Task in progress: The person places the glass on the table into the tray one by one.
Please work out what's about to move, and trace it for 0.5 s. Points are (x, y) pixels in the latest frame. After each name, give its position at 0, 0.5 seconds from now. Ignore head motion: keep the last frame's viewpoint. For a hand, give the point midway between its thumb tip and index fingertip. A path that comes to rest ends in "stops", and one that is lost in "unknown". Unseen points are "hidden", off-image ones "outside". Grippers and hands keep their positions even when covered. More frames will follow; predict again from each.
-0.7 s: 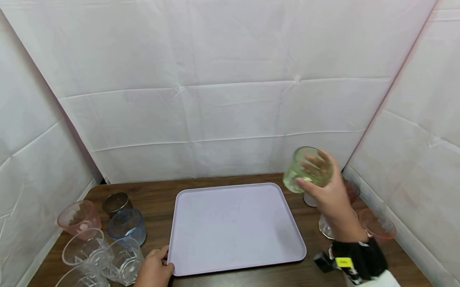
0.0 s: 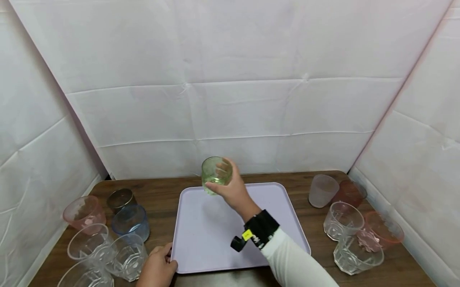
green glass: (216, 175) (193, 189)
right hand: (218, 169) (195, 182)

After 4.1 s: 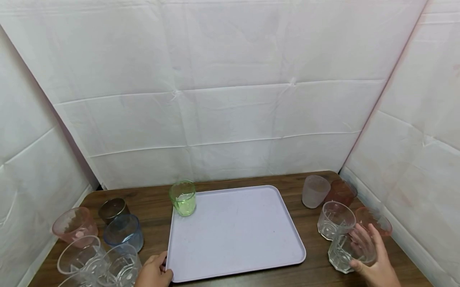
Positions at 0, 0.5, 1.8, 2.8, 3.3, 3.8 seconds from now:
clear faceted glass: (351, 252) (350, 251) (331, 239) (247, 192) (223, 193) (220, 194)
right hand: (356, 237) (350, 236) (325, 227) (246, 184) (223, 182) (220, 186)

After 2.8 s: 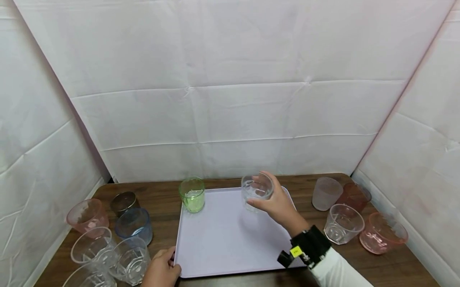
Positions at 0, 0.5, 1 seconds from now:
clear faceted glass: (257, 191) (231, 191) (228, 192)
right hand: (255, 184) (232, 180) (229, 184)

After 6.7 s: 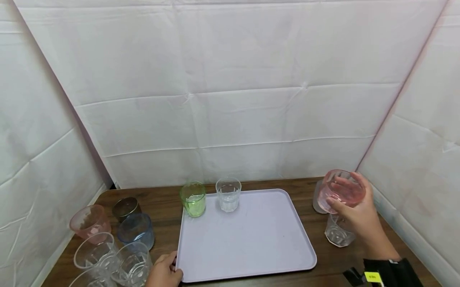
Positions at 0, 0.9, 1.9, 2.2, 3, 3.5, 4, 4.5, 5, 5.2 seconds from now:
pink glass: (341, 191) (279, 185) (259, 193) stops
right hand: (338, 185) (277, 179) (259, 187) (260, 189) (295, 200) (351, 207) (368, 214) (357, 218) (347, 217) (341, 218)

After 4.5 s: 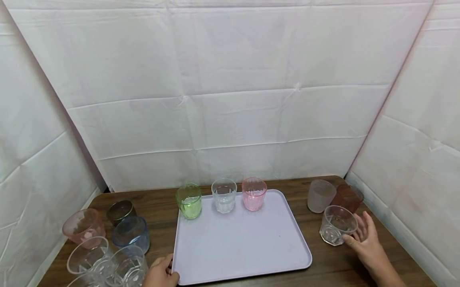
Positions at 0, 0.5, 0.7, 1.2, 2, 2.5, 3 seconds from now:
clear faceted glass: (339, 226) (338, 225) (337, 224) (337, 225) (315, 203) (294, 194) (280, 194)
right hand: (351, 216) (341, 216) (335, 216) (334, 216) (313, 195) (291, 185) (279, 186)

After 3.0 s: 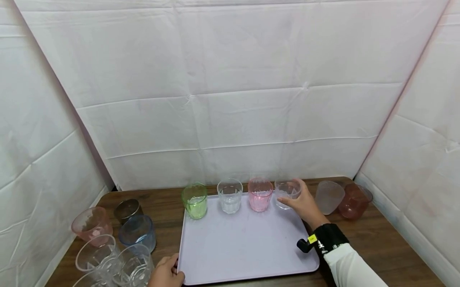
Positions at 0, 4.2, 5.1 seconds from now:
right hand: (286, 186) (313, 250) (312, 250)

